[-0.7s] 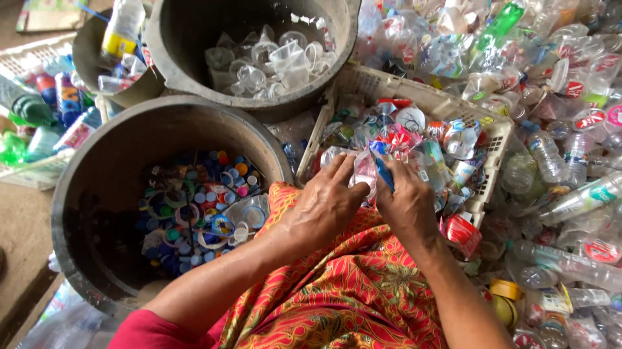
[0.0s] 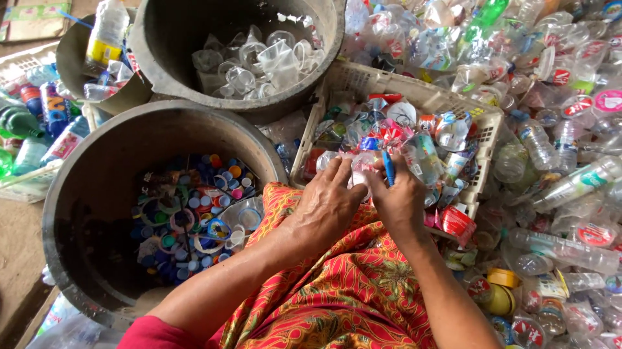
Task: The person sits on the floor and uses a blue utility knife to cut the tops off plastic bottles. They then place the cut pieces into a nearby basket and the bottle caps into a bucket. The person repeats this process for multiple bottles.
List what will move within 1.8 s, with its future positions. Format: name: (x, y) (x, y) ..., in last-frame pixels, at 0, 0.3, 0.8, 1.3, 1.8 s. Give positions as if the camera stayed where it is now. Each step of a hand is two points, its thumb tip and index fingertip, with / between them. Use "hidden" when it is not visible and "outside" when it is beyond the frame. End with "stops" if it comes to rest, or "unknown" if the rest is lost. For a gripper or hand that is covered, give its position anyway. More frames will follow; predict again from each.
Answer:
blue utility knife: (388, 168) (405, 173) (385, 135) (268, 49) (318, 124)
clear plastic cup: (356, 172) (356, 175) (288, 136) (229, 30) hidden
left hand: (357, 193)/(361, 191) (352, 197)/(355, 194) (291, 160)/(292, 150) (239, 71)/(232, 46) (294, 145)/(296, 127)
right hand: (365, 171)/(379, 168) (377, 172)/(382, 172) (380, 144)/(384, 138) (248, 48)/(259, 40) (312, 107)/(305, 114)

